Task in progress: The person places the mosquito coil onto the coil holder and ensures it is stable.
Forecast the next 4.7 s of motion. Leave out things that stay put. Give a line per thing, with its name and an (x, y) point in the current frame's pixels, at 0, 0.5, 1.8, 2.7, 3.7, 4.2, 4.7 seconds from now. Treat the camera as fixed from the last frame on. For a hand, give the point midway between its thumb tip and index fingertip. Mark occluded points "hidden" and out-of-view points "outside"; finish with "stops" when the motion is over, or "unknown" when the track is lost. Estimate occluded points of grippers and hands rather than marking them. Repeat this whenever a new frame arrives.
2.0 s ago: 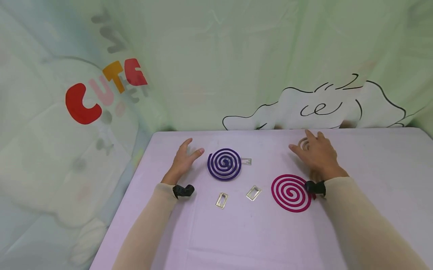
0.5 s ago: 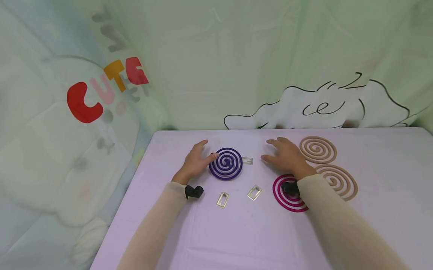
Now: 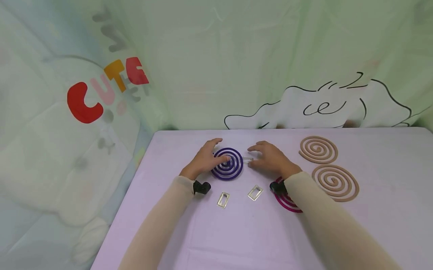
small metal coil holder: (248, 160) (248, 160) (247, 157) (254, 153) (256, 154) (261, 155) (267, 159)
left hand: (236, 147) (247, 149) (248, 150) (259, 147) (270, 155) (272, 157) (274, 157)
right hand: (259, 157) (252, 159) (257, 156) (264, 153) (270, 156) (272, 156) (305, 143)

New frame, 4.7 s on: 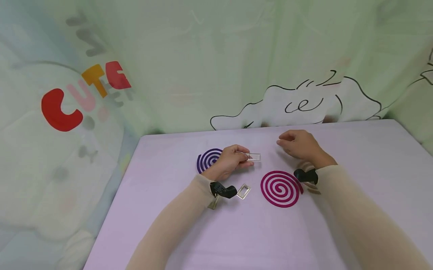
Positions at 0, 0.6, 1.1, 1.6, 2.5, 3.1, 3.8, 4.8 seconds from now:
tan mosquito coil: (301, 145) (300, 145) (299, 146) (295, 146) (289, 146) (283, 144) (270, 148) (263, 155)
right hand: (288, 140) (322, 140) (318, 146) unknown

